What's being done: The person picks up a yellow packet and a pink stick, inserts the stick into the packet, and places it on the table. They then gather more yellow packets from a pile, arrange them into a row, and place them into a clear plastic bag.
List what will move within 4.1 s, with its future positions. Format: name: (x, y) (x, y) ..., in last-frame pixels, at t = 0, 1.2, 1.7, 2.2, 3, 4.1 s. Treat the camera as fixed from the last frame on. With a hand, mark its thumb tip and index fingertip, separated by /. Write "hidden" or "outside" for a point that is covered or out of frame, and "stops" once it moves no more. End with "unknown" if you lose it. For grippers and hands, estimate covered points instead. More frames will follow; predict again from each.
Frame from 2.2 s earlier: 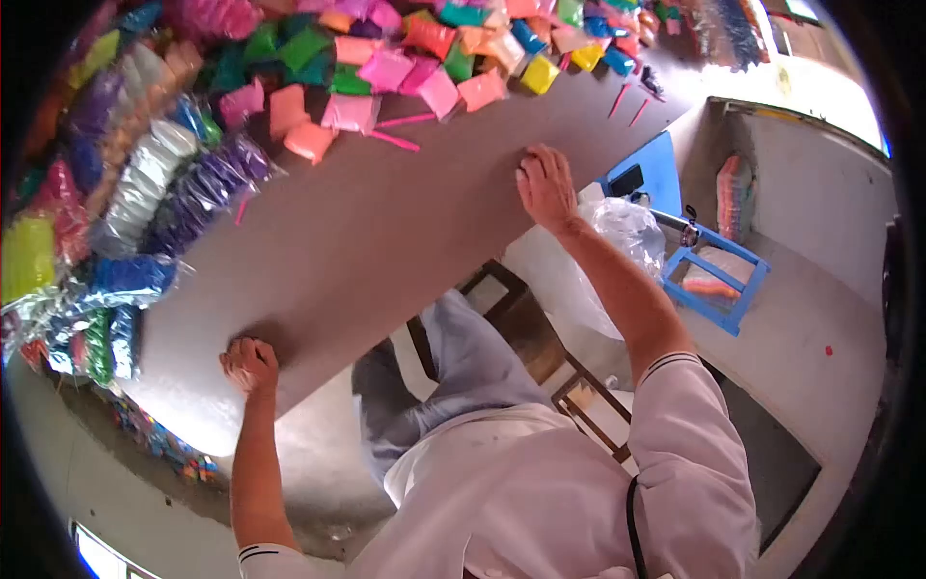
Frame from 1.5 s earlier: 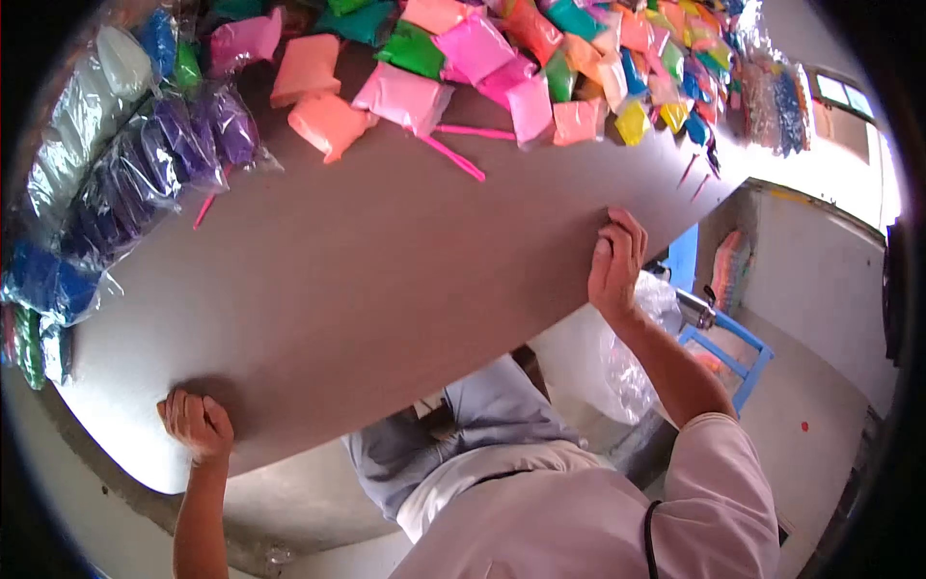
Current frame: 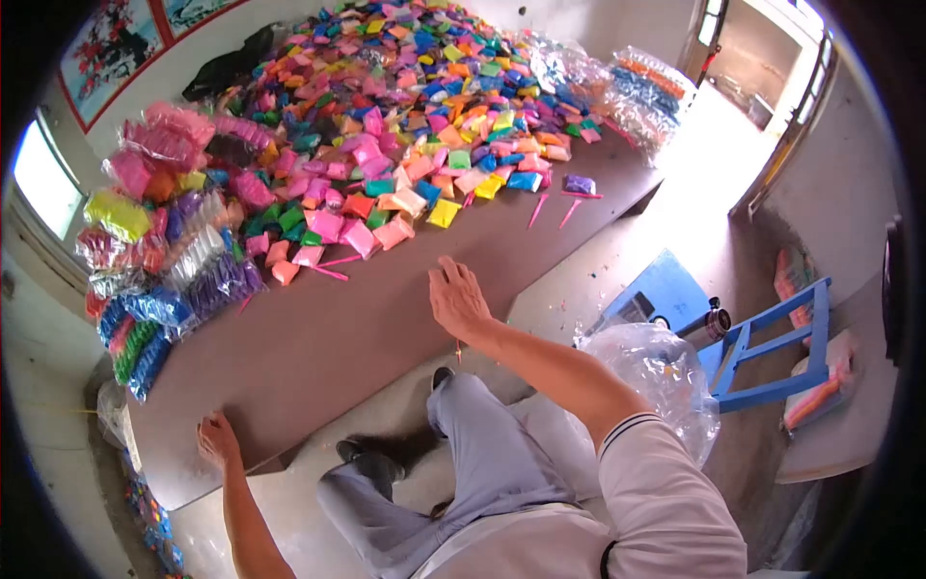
yellow packet: (443, 213) (400, 320) (380, 393) (391, 423) (422, 436) (441, 456)
left hand: (214, 413)/(216, 428) (272, 402)/(291, 413) (378, 410)/(401, 410) (389, 436)/(405, 440) (411, 446)/(426, 446) (443, 468)/(455, 470)
right hand: (436, 289)/(436, 274) (400, 318)/(393, 318) (381, 402)/(382, 399) (389, 424)/(398, 427) (418, 435)/(416, 434) (440, 457)/(452, 452)

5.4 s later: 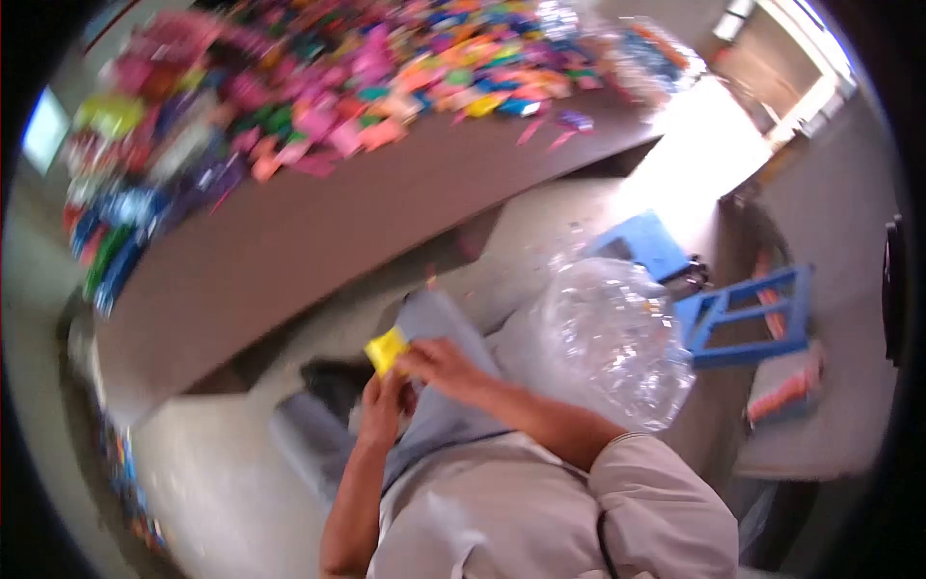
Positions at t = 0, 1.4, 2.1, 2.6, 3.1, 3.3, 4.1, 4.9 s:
yellow packet: (386, 350) (405, 355) (417, 371) (406, 354) (295, 228) (286, 229) (257, 234) (258, 236)
left hand: (392, 367)/(407, 373) (413, 375)/(420, 389) (420, 376)/(423, 385) (400, 365)/(408, 380) (232, 300)/(251, 324) (214, 290)/(222, 311) (212, 282)/(211, 291) (209, 278)/(211, 295)
right hand: (401, 357)/(403, 368) (415, 357)/(417, 367) (424, 365)/(428, 371) (414, 356)/(426, 364) (293, 221)/(307, 216) (287, 223)/(299, 212) (270, 246)/(262, 236) (264, 237)/(270, 221)

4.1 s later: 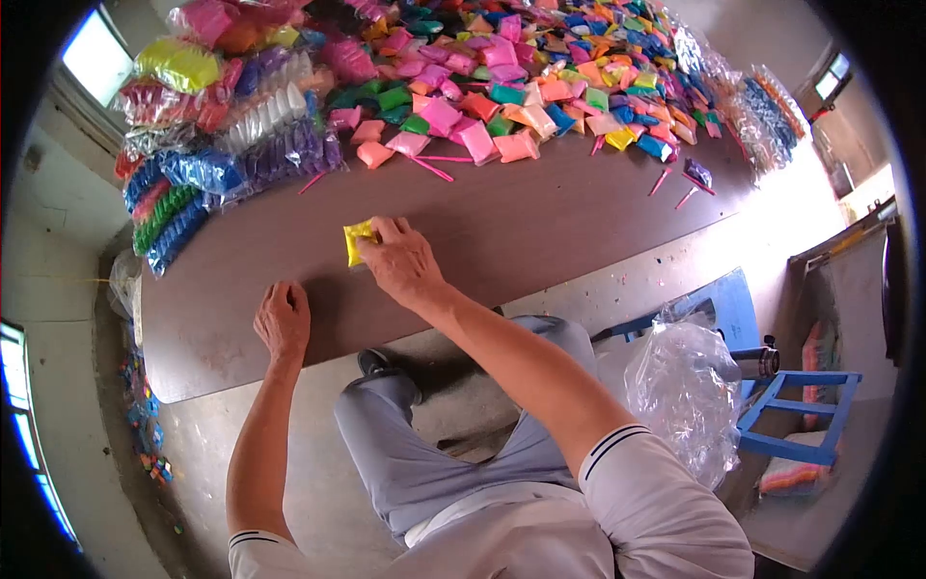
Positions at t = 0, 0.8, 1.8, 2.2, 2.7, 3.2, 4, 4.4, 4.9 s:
yellow packet: (359, 242) (359, 245) (387, 314) (444, 358) (458, 362) (459, 365) (471, 372) (467, 372) (458, 357)
left hand: (295, 284)/(292, 292) (292, 280)/(291, 296) (384, 339)/(394, 334) (439, 374)/(446, 370) (450, 377)/(459, 374) (451, 383)/(458, 374) (467, 382)/(474, 379) (459, 382)/(467, 386) (476, 385)/(459, 385)
right hand: (373, 258)/(364, 245) (369, 249)/(378, 231) (390, 329)/(387, 323) (450, 361)/(437, 353) (462, 368)/(448, 361) (465, 366)/(449, 365) (472, 377)/(462, 375) (473, 380)/(463, 376) (457, 384)/(452, 377)

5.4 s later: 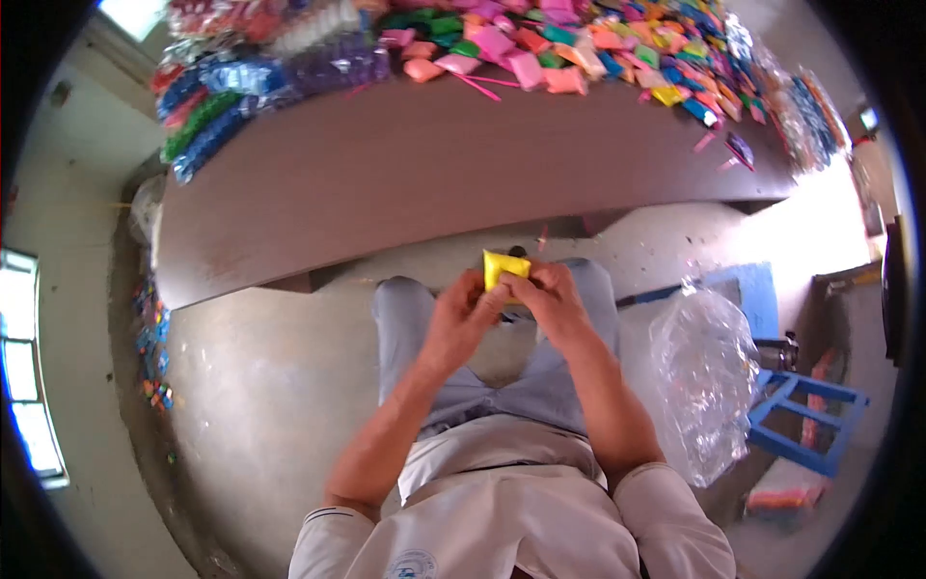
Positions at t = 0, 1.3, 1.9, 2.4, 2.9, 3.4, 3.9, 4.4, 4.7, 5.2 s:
yellow packet: (505, 271) (438, 200) (396, 140) (396, 144) (373, 134) stops
large clear plastic bag: (702, 382) (702, 382) (702, 382) (702, 382) (702, 382) (702, 382) (704, 387) (678, 388) (666, 383) (706, 385)
left hand: (499, 286)/(497, 291) (406, 224)/(419, 249) (321, 173)/(319, 187) (334, 181)/(329, 191) (335, 181)/(328, 190) (329, 176)/(321, 183) (328, 177)/(320, 187) (319, 177)/(313, 184) (316, 175)/(308, 181) (314, 179)/(306, 188)
right hand: (512, 274)/(499, 277) (439, 205)/(454, 218) (405, 147)/(404, 114) (407, 163)/(400, 140) (453, 283)/(460, 272) (786, 325)/(809, 303) (708, 333)/(723, 293) (652, 384)/(660, 372) (631, 377)/(640, 367) (704, 349)/(709, 347)

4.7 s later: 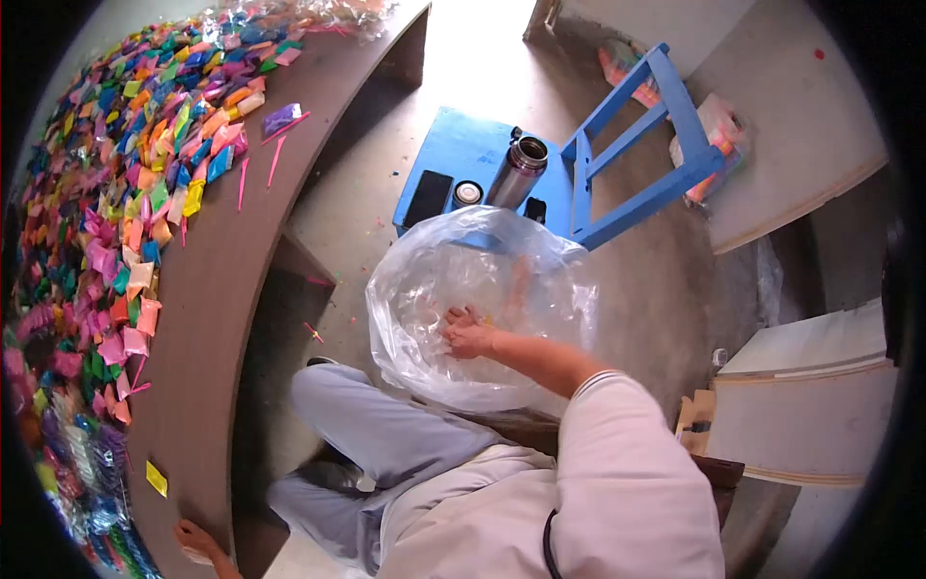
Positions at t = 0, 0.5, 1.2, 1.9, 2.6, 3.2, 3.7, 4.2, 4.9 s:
yellow packet: (192, 197) (192, 197) (192, 197) (192, 197) (182, 282) (245, 485) (248, 483) (228, 494) (186, 452)
large clear plastic bag: (482, 308) (475, 309) (481, 324) (426, 343) stops
left hand: (177, 518)/(181, 523) (180, 521)/(186, 527) (181, 520)/(185, 524) (180, 522)/(187, 529) (181, 523)/(192, 531) (243, 497)/(261, 486) (250, 496)/(265, 489) (220, 499)/(238, 483) (176, 454)/(190, 450)
right hand: (447, 353)/(445, 335) (427, 303)/(437, 284) (467, 270)/(473, 270) (205, 217)/(212, 214) (186, 290)/(187, 283) (255, 494)/(261, 488) (237, 461)/(246, 469) (230, 483)/(237, 483) (182, 444)/(192, 438)

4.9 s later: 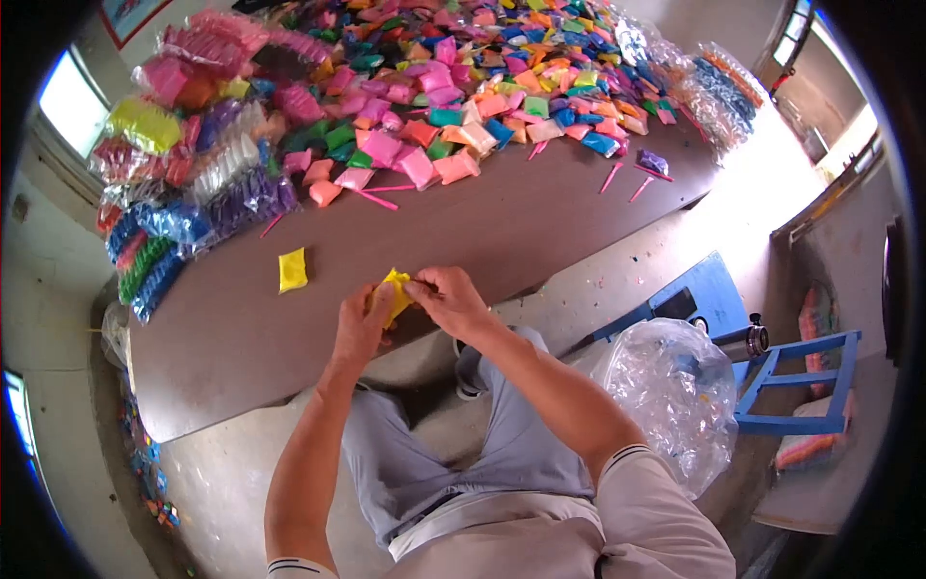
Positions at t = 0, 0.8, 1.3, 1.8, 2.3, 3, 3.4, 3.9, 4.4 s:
yellow packet: (395, 294) (391, 306) (388, 306) (407, 302) (413, 304) (415, 305) (416, 306) (409, 317) (409, 318)
pink stick: (641, 188) (646, 186) (640, 191) (532, 259) (476, 272) (443, 274) (447, 272) (586, 293) (443, 281)
left hand: (387, 285)/(393, 295) (376, 292)/(387, 307) (375, 291)/(387, 306) (393, 294)/(395, 310) (402, 296)/(394, 305) (399, 296)/(398, 307) (413, 305)/(403, 315) (405, 316)/(404, 326) (408, 320)/(401, 327)
right hand: (408, 286)/(416, 292) (640, 187)/(647, 190) (647, 205)/(647, 207) (548, 283)/(521, 254) (469, 263)/(466, 284) (430, 289)/(436, 291) (428, 286)/(432, 292) (566, 289)/(564, 292) (422, 302)/(426, 303)

